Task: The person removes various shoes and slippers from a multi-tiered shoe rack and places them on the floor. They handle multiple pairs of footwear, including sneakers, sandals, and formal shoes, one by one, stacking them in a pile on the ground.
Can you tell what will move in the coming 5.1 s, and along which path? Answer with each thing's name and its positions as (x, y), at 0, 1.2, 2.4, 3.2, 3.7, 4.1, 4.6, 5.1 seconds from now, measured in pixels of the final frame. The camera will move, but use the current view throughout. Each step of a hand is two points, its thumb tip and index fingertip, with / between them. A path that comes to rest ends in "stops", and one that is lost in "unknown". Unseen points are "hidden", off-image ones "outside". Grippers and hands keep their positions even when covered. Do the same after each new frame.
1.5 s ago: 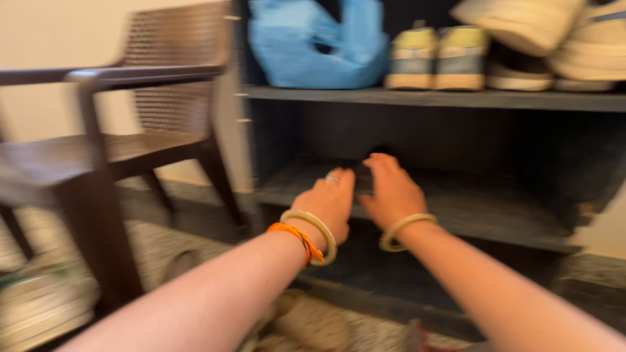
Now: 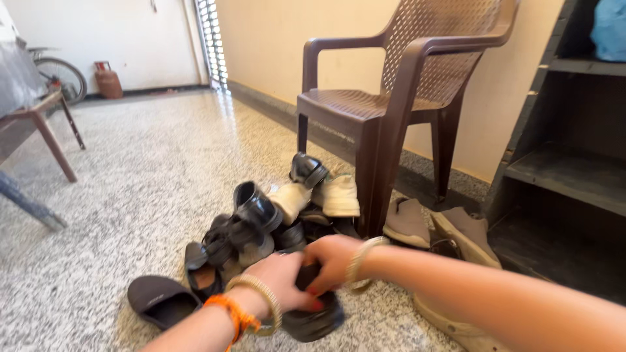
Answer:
blue plastic bag: (612, 29) (612, 29) outside outside outside outside outside (426, 146)
left hand: (321, 310)/(305, 274) (554, 138)/(569, 109) (618, 72)/(611, 66) (580, 14)/(515, 15) (555, 26)/(511, 57) (566, 72)/(499, 100) (537, 114)/(514, 126) (351, 151)/(347, 163)
right hand: (314, 296)/(310, 274) (573, 126)/(590, 101) outside outside outside outside (624, 124)/(592, 120) (422, 162)/(398, 160)

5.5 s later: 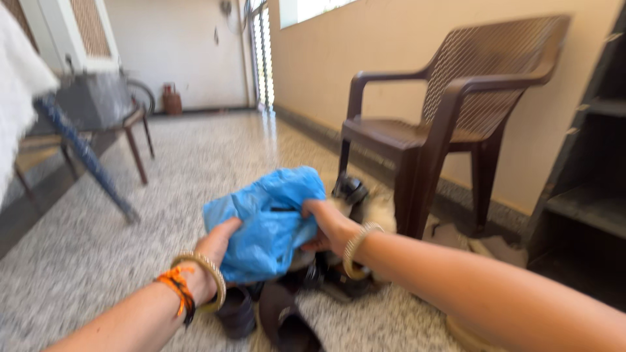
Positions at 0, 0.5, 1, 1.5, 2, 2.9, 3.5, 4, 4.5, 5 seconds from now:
blue plastic bag: (266, 223) (230, 271) (239, 284) stops
sneaker with green and blue heel: outside outside outside outside outside outside outside outside (364, 350) (323, 309)
left hand: (237, 217)/(245, 232) (254, 274)/(242, 270) (311, 258)/(305, 242) (497, 192)/(506, 165) outside outside outside outside/(589, 174) (365, 334)/(358, 305) (417, 291)/(410, 257)
right hand: (300, 211)/(296, 214) (263, 265)/(260, 250) (317, 262)/(305, 245) (521, 187)/(522, 168) outside outside outside outside (375, 345)/(363, 312) (427, 288)/(419, 254)

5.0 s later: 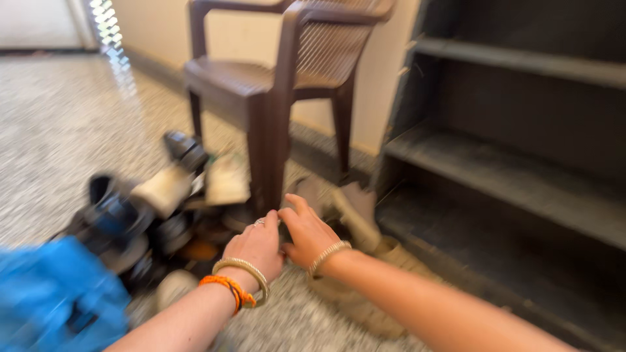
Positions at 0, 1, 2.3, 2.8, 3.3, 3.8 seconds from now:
sneaker with green and blue heel: hidden outside (602, 27) (333, 219) (254, 313) (268, 287)
left hand: (280, 254)/(272, 220) (607, 94)/outside (542, 106)/(549, 22) (312, 220)/(314, 198) (260, 332)/(261, 286) (305, 267)/(304, 251)
right hand: (289, 250)/(281, 215) outside (571, 69)/outside (335, 193)/(361, 174) (284, 327)/(288, 281) (312, 270)/(314, 248)

